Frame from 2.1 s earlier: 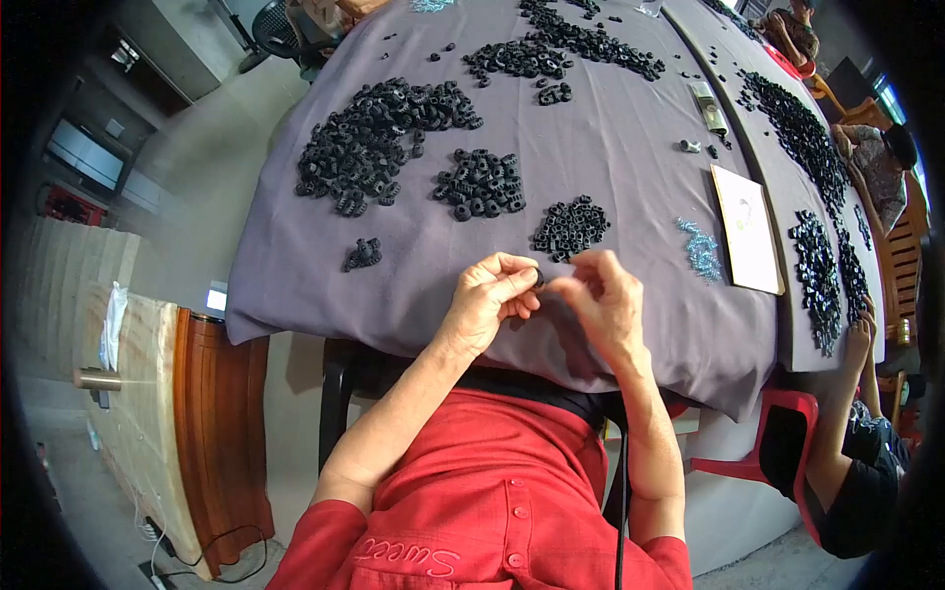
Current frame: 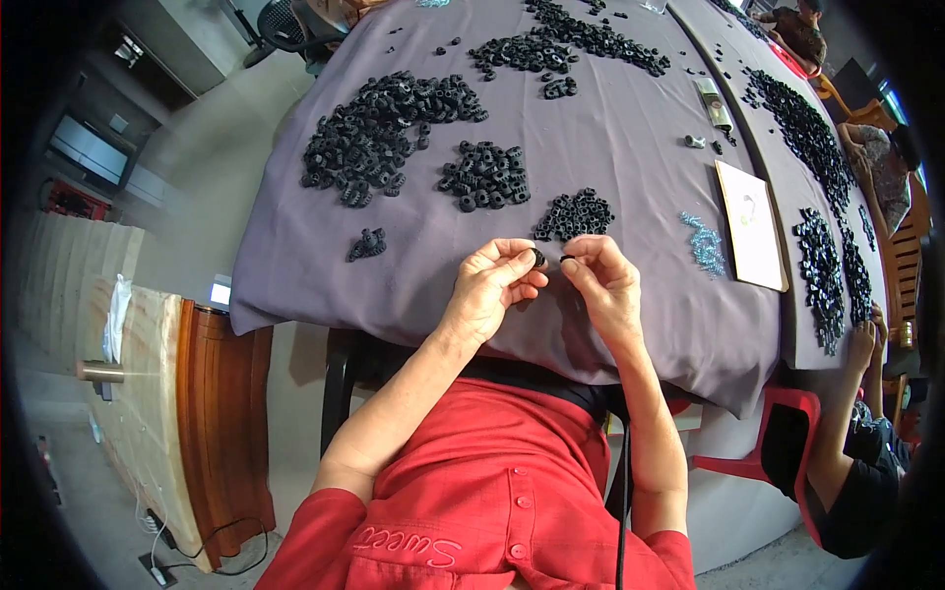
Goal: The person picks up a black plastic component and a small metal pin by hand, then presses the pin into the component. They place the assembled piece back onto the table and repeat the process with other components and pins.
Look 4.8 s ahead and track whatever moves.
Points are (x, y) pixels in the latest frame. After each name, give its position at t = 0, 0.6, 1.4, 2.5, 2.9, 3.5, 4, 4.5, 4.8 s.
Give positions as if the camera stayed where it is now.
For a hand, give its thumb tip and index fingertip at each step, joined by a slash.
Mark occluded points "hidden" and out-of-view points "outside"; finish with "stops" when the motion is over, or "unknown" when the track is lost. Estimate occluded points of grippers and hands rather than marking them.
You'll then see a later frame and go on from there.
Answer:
black oval plastic housing: (537, 258) (539, 261) (539, 264) (543, 279) (541, 276) hidden hidden hidden hidden
small black plastic roller: (565, 260) (546, 267) (545, 270) hidden hidden hidden hidden hidden hidden
small bunch of assembled black plastic pieces: (368, 243) (368, 243) (368, 243) (368, 243) (368, 243) (381, 241) (391, 240) (376, 236) (368, 234)
left hand: (526, 252)/(528, 247) (529, 254)/(530, 252) (537, 262)/(535, 258) (538, 269)/(540, 248) (536, 264)/(534, 247) (392, 221)/(394, 212) (409, 245)/(392, 232) (408, 243)/(397, 234) (410, 244)/(402, 232)
right hand: (570, 256)/(569, 249) (551, 270)/(553, 268) (551, 273)/(558, 275) (527, 301)/(536, 265) (527, 290)/(533, 264) (546, 282)/(543, 255) stops

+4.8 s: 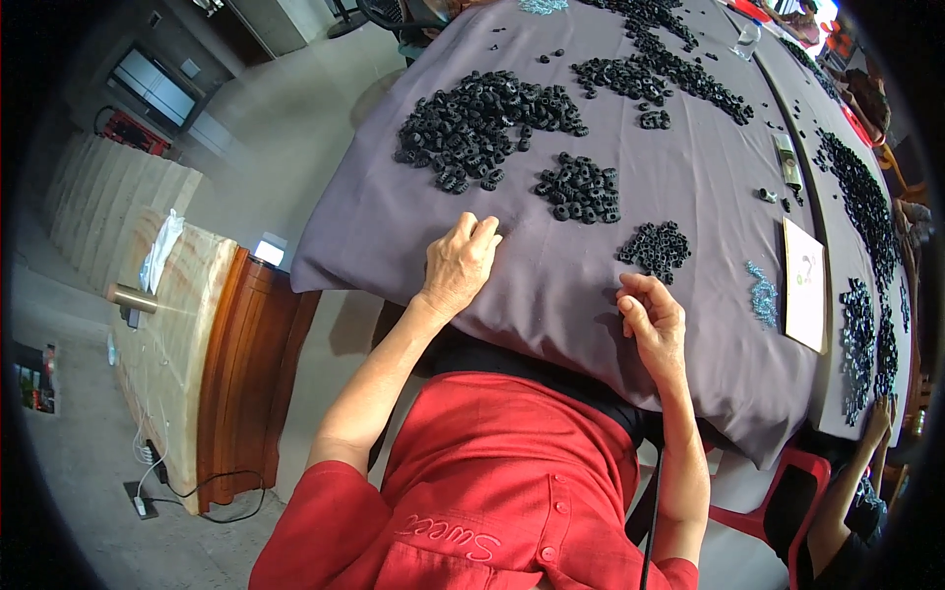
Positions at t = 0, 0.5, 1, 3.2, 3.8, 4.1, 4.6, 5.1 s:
black oval plastic housing: hidden hidden hidden hidden hidden (605, 236) (628, 277) (620, 270)
left hand: (498, 239)/(492, 226) (451, 217)/(452, 213) (393, 317)/(393, 317) (478, 278)/(465, 277) (591, 207)/(591, 194) (604, 239)/(607, 225) (624, 273)/(628, 262) (615, 263)/(619, 258)
right hand: (622, 298)/(622, 281) (620, 297)/(620, 279) (623, 297)/(621, 279) (675, 262)/(676, 250) (693, 276)/(690, 263) (680, 286)/(679, 274) (672, 287)/(677, 275) (667, 285)/(666, 272)

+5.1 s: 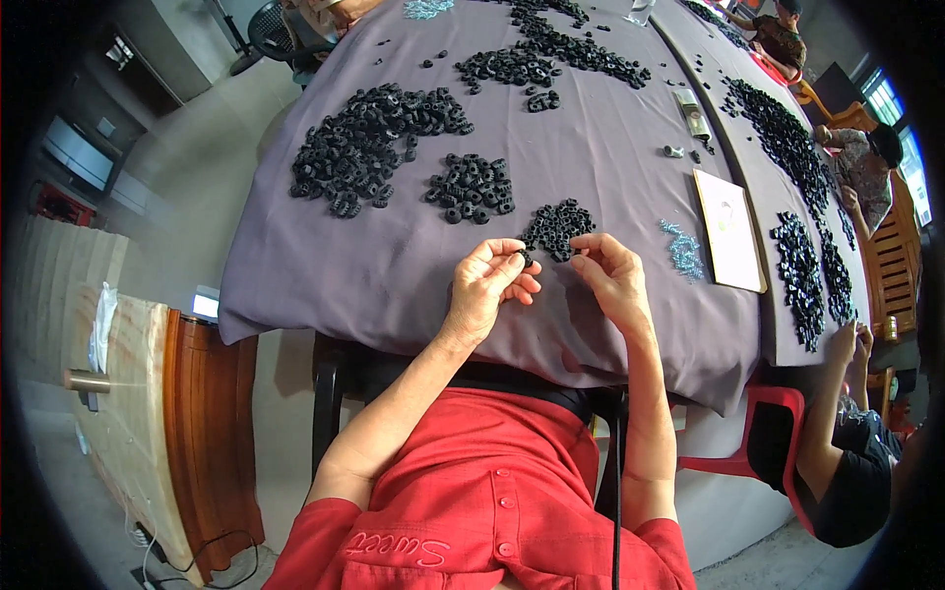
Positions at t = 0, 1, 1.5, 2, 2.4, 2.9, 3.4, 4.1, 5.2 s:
small black plastic roller: (577, 252) (587, 260) (587, 260) (587, 260) (587, 260) (587, 260) (587, 260) (587, 260) (547, 272)
right hand: (577, 262)/(574, 249) (667, 241)/(669, 230) (645, 264)/(652, 240) (652, 236)/(654, 225) (618, 244)/(620, 234) (551, 283)/(551, 274) (548, 284)/(554, 265) (602, 268)/(600, 254) (551, 280)/(552, 272)

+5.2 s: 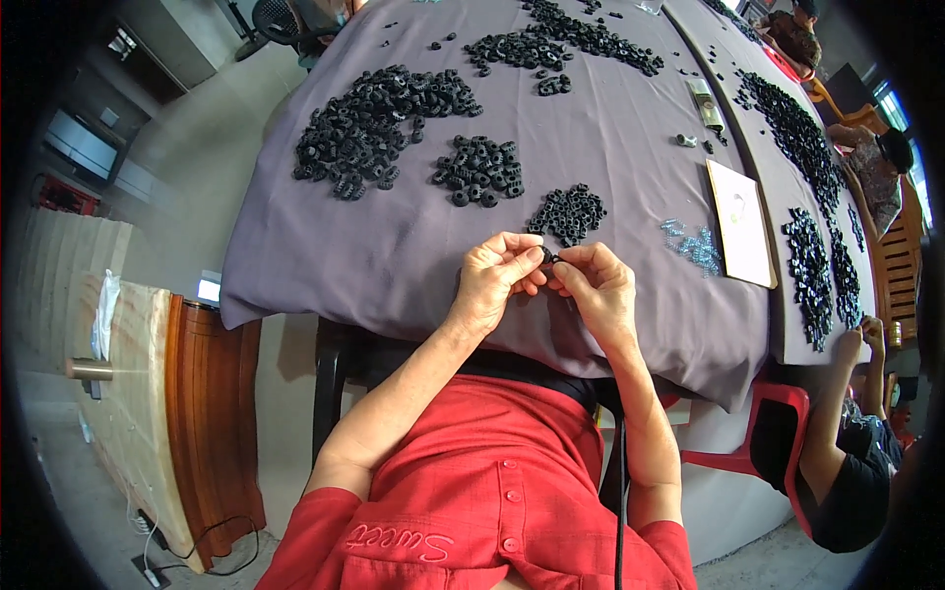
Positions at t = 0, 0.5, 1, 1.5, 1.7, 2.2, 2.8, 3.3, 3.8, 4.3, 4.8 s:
black oval plastic housing: (543, 255) (545, 258) (546, 262) (544, 260) (545, 266) (550, 278) (557, 278) (543, 270) (519, 263) (420, 238) hidden
left hand: (535, 247)/(536, 242) (536, 248)/(539, 245) (541, 259)/(542, 251) (538, 254)/(539, 246) (538, 253)/(534, 235) (546, 267)/(545, 240) (547, 265)/(546, 245) (533, 253)/(538, 242) (512, 247)/(520, 244) (430, 247)/(427, 223) (471, 204)/(466, 190)
right hand: (560, 266)/(560, 259) (555, 267)/(561, 262) (554, 269)/(566, 271) (549, 270)/(562, 267) (547, 278)/(557, 263) (532, 298)/(542, 262) (529, 295)/(545, 267) (544, 292)/(554, 249) (673, 242)/(676, 239) (689, 221)/(691, 219) (638, 233)/(644, 230)

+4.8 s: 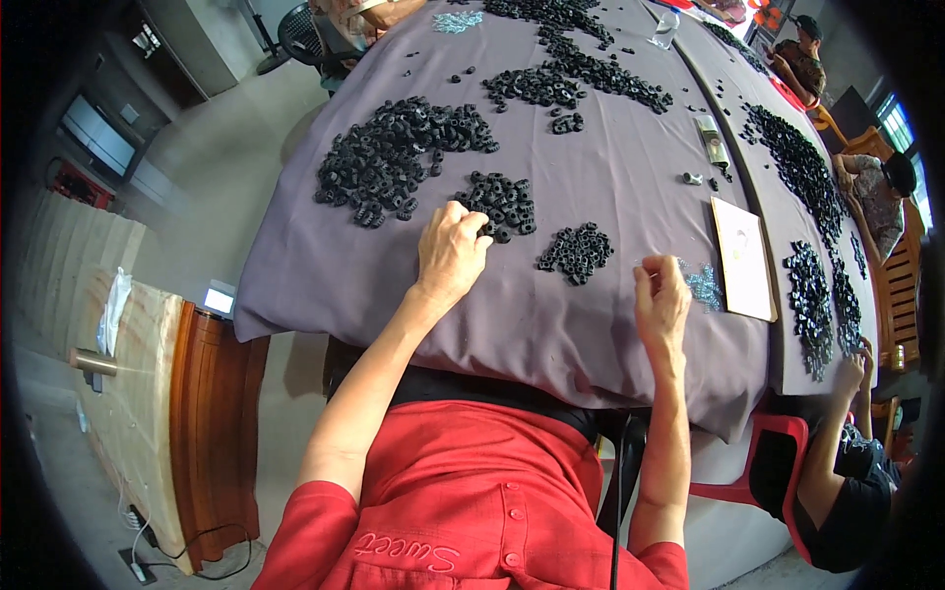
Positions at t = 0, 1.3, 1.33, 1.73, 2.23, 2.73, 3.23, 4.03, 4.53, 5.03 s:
black oval plastic housing: hidden (559, 290) (559, 292) (536, 287) (536, 285) (558, 283) (563, 281) (560, 284) stops
left hand: (486, 238)/(482, 224) (550, 284)/(559, 276) (550, 287)/(559, 280) (529, 286)/(538, 277) (521, 283)/(531, 271) (549, 279)/(554, 272) stops
right hand: (643, 270)/(649, 266) (576, 302)/(578, 295) (575, 303)/(577, 296) (560, 304)/(570, 292) (551, 269)/(543, 257) (580, 283)/(578, 268) (581, 282)/(581, 279) (570, 293)/(573, 293) (571, 292)/(568, 301) (566, 297)/(568, 310)

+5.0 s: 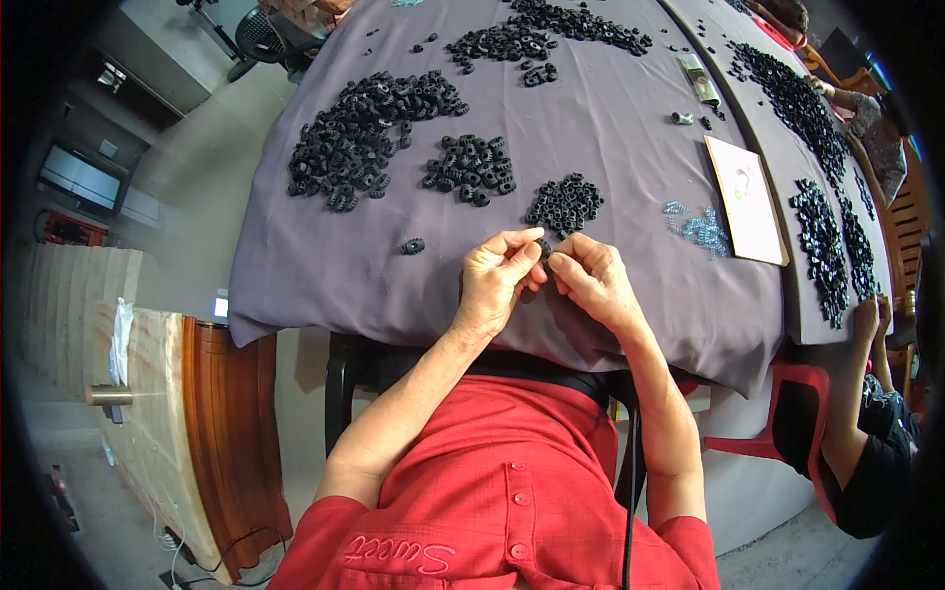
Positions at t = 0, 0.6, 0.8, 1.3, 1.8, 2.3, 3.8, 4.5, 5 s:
black oval plastic housing: (543, 248) (543, 251) (543, 249) (537, 247) (537, 244) (541, 243) (550, 253) (538, 259) (479, 247)
left hand: (533, 244)/(540, 233) (537, 249)/(541, 237) (535, 248)/(540, 235) (527, 242)/(532, 226) (527, 243)/(533, 231) (533, 244)/(539, 229) (534, 250)/(542, 226) (524, 248)/(542, 237) (497, 254)/(490, 241)
right hand: (555, 256)/(559, 271) (555, 258)/(559, 269) (552, 259)/(555, 268) (548, 258)/(549, 267) (549, 252)/(545, 267) (547, 255)/(545, 267) (540, 268)/(538, 242) (676, 220)/(681, 218) (657, 226)/(662, 218)

